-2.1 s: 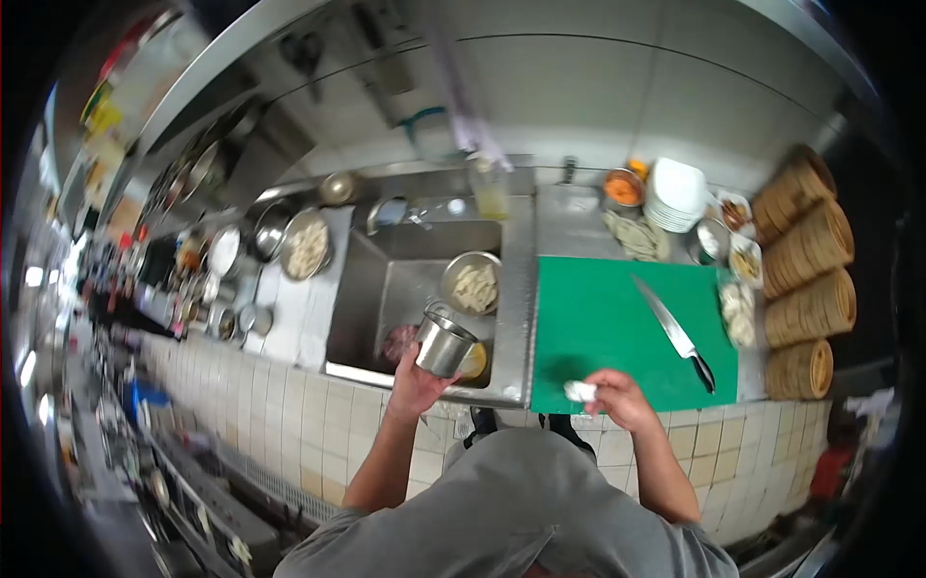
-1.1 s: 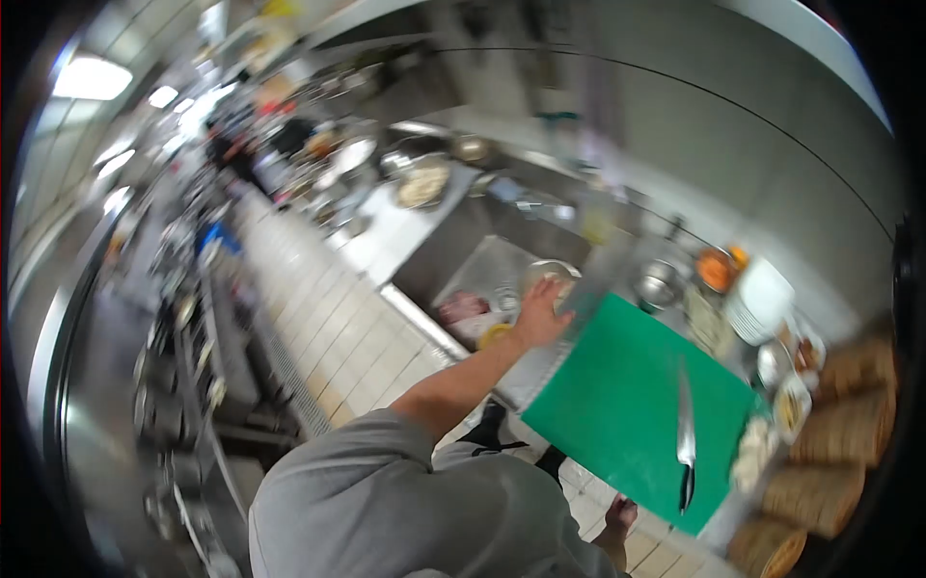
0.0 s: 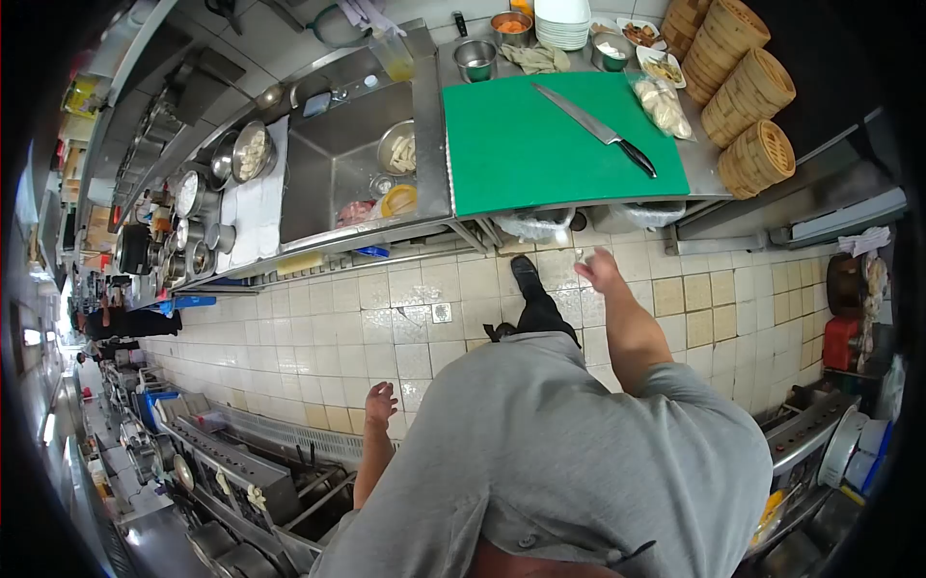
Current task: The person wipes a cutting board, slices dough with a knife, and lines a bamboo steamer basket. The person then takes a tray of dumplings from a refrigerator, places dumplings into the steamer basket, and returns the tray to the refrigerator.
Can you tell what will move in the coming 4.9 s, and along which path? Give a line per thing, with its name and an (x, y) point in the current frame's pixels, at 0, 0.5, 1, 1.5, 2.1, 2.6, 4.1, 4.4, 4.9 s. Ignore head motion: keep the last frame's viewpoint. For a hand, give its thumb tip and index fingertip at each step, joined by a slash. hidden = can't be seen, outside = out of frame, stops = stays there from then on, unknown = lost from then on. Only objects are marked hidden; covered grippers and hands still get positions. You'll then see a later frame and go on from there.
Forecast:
black-handled chef's knife: (598, 130) (598, 130) (598, 130) (598, 130) (595, 148) (668, 200) (633, 145) (617, 147) outside
clear plastic bag of dough rounds: (661, 105) (661, 105) (661, 105) (652, 96) (548, 140) (577, 127) (564, 108) stops
light purple towel: (373, 17) (373, 17) (373, 17) (373, 17) (373, 17) (373, 17) (358, 2) outside outside
left hand: (391, 381)/(388, 379) (434, 405)/(431, 399) (515, 301)/(504, 296) (537, 167)/(531, 160) (512, 119)/(514, 127) (557, 94)/(563, 102) outside outside outside
right hand: (587, 258)/(584, 248) (578, 177)/(576, 175) (657, 82)/(674, 75) (667, 92)/(666, 89) (633, 172)/(636, 156) (680, 249)/(683, 246) (620, 186)/(633, 195) (599, 186)/(611, 195) outside

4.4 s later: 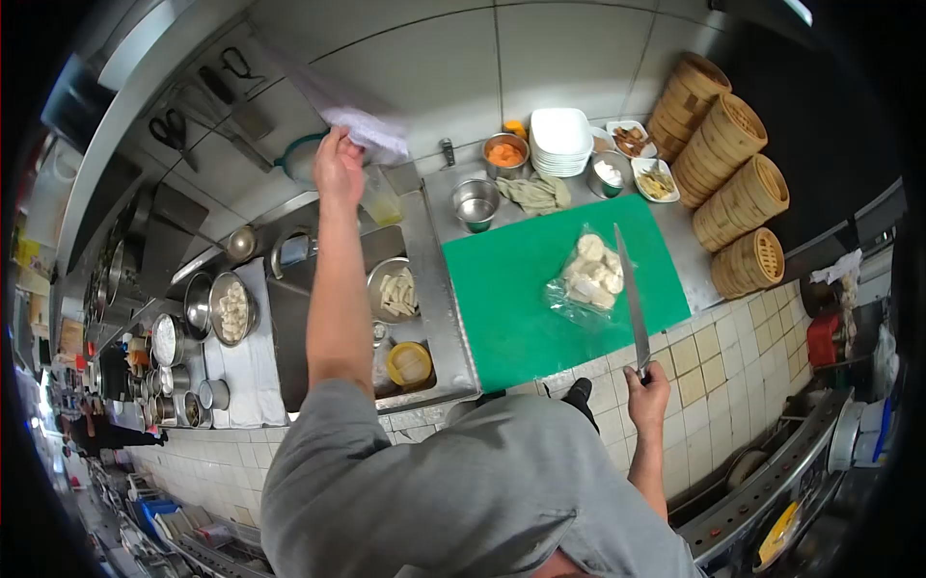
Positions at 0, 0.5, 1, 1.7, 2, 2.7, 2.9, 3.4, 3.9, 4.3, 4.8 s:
black-handled chef's knife: (634, 306) (375, 110) (424, 217) (712, 371) (698, 350) (597, 320) (588, 316) (600, 333) (627, 359) (594, 353) (551, 324)
clear plastic bag of dough rounds: (590, 275) (590, 275) (590, 275) (610, 266) (616, 272) (597, 282) (594, 282) (591, 284) (578, 293) stops
light purple towel: (362, 127) (337, 156) (331, 161) stops
left hand: (337, 126)/(351, 116) (324, 162)/(344, 141) (323, 171)/(323, 158) (593, 268)/(585, 271) (589, 277)/(584, 278) (564, 306)/(561, 308) (565, 308)/(563, 310) (561, 309)/(563, 309) (538, 319)/(540, 321) (537, 332)/(536, 333) (541, 336)/(540, 336)
right hand: (629, 367)/(641, 376) (426, 183)/(442, 170) (465, 259)/(468, 247) (711, 391)/(721, 405) (712, 388)/(711, 396) (643, 347)/(641, 345) (632, 343)/(628, 337) (641, 360)/(636, 350) (669, 388)/(668, 382) (638, 383)/(641, 377) (594, 358)/(590, 351)

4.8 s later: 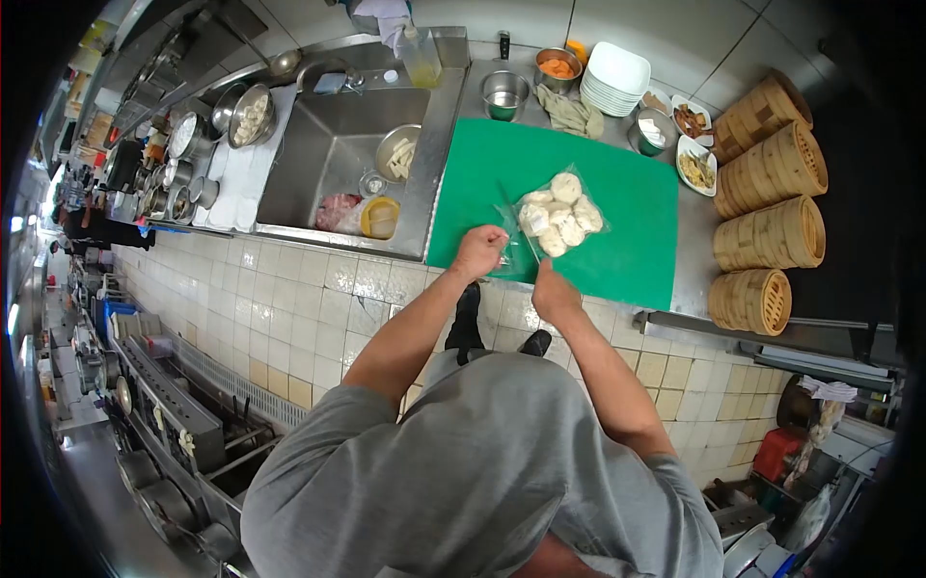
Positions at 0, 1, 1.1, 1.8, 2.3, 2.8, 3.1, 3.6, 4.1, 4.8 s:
black-handled chef's knife: (524, 233) (616, 311) (639, 321) (656, 259) (642, 208) (647, 219) (650, 237) (648, 235) (670, 272) (554, 252)
clear plastic bag of dough rounds: (558, 214) (557, 215) (557, 215) (557, 215) (557, 215) (557, 215) (564, 210) (588, 208) stops
strip of clear plastic: (505, 243) (481, 300) hidden hidden hidden hidden hidden hidden hidden hidden
round white dough piece: hidden hidden hidden hidden hidden hidden hidden (549, 221) (544, 211) (497, 214)
left hand: (505, 233)/(505, 234) (481, 310)/(485, 307) (508, 294)/(512, 290) (476, 307)/(479, 297) (400, 354)/(399, 352) (513, 250)/(511, 250) (544, 226)/(543, 200) (544, 226)/(541, 199) (540, 218)/(543, 202) (495, 220)/(486, 197)
right hand: (546, 281)/(546, 274) (614, 359)/(621, 360) (632, 368)/(638, 370) (646, 309)/(657, 288) (643, 264)/(650, 244) (649, 272)/(651, 260) (645, 290)/(653, 272) (642, 289)/(649, 269) (648, 316)/(663, 301) (565, 290)/(567, 272)

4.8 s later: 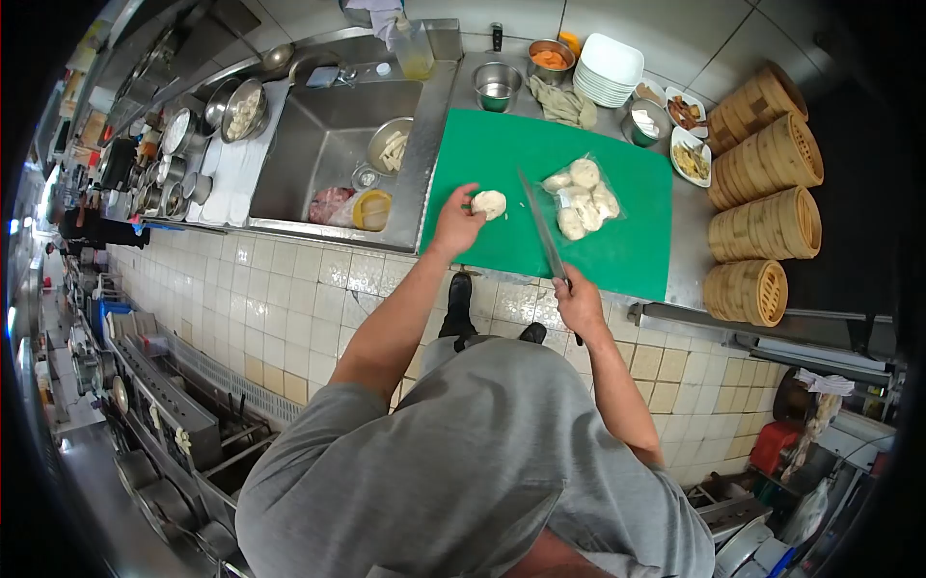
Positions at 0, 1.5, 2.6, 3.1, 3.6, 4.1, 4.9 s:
black-handled chef's knife: (547, 241) (531, 249) (535, 260) (533, 258) (527, 247) (510, 221) (510, 196)
round white dough piece: (489, 204) (501, 210) (496, 211) (499, 210) (500, 209) (499, 206) (511, 203)
left hand: (487, 210)/(478, 187) (503, 218)/(500, 201) (499, 216)/(493, 201) (500, 215)/(495, 200) (501, 215)/(495, 199) (501, 215)/(494, 199) (510, 219)/(495, 188)
right hand: (558, 279)/(560, 262) (546, 283)/(550, 278) (560, 312)/(565, 300) (557, 307)/(563, 299) (556, 297)/(556, 286) (539, 269)/(540, 262) (526, 242)/(530, 235)

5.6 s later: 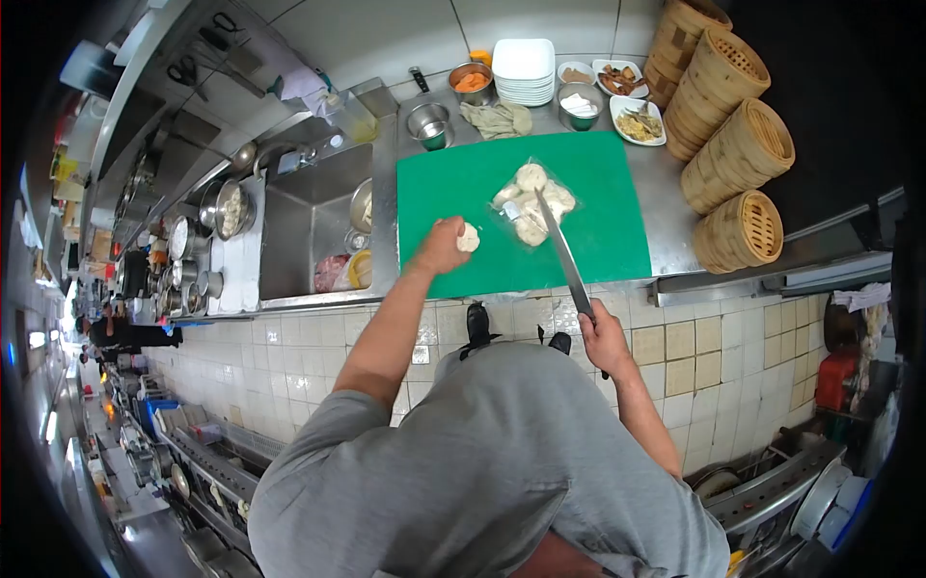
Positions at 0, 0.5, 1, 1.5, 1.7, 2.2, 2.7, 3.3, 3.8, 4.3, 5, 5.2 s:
black-handled chef's knife: (567, 263) (483, 255) (469, 245) (473, 257) (463, 237) (464, 256) (465, 260) (467, 260) (454, 237) (461, 263) (463, 264) (485, 268)
round white dough piece: (466, 237) (455, 239) (450, 230) (454, 230) (454, 228) (453, 228) (452, 228) (453, 228) (452, 228) (453, 227) (446, 227) (457, 226)
left hand: (468, 250)/(459, 229) (453, 254)/(445, 227) (442, 233)/(445, 219) (443, 230)/(450, 217) (444, 231)/(450, 216) (443, 231)/(441, 223) (442, 231)/(439, 223) (442, 230)/(441, 219) (442, 229)/(440, 218) (440, 230)/(436, 222) (445, 239)/(450, 223) (452, 251)/(459, 233)
right hand: (582, 312)/(585, 309) (500, 290)/(508, 284) (482, 284)/(491, 277) (500, 299)/(501, 291) (487, 278)/(489, 271) (486, 301)/(494, 295) (490, 308)/(494, 295) (493, 309)/(497, 298) (474, 280)/(481, 277) (487, 318)/(493, 305) (470, 301)/(479, 281) (494, 309)/(510, 293)

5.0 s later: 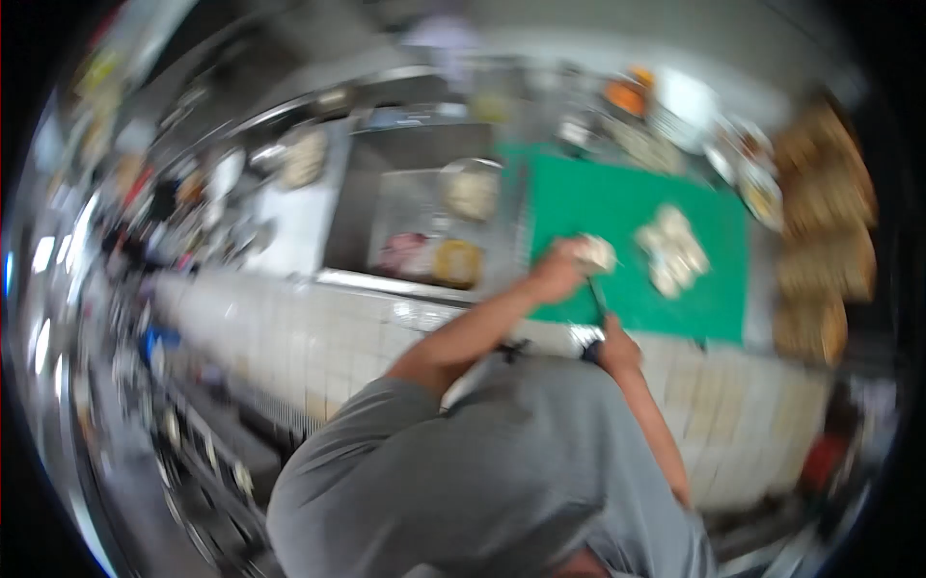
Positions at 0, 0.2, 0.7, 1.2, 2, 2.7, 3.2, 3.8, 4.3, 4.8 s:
black-handled chef's knife: (598, 296) (607, 301) (681, 352) (682, 381) (705, 366) (695, 361) (693, 347) (614, 287) (611, 292) (609, 295)
round white dough piece: (595, 254) (598, 252) (599, 262) (589, 130) (580, 136) stops
round white dough piece: hidden hidden hidden hidden hidden hidden (624, 224) (585, 249) stops
left hand: (596, 270)/(600, 252) (586, 277)/(599, 262) (586, 267)/(609, 254) (599, 146)/(591, 113) (657, 246)/(663, 226) (663, 223)/(668, 221) (625, 237)/(620, 228) (581, 262)/(577, 236) (584, 254)/(585, 237) (583, 257)/(585, 240)
right hand: (598, 337)/(609, 316) (609, 345)/(623, 331) (678, 390)/(680, 393) (669, 421)/(671, 426) (691, 409)/(692, 410) (678, 410)/(679, 415) (680, 397)/(685, 400) (623, 328)/(629, 329) (623, 340)/(630, 339) (625, 348)/(631, 345)

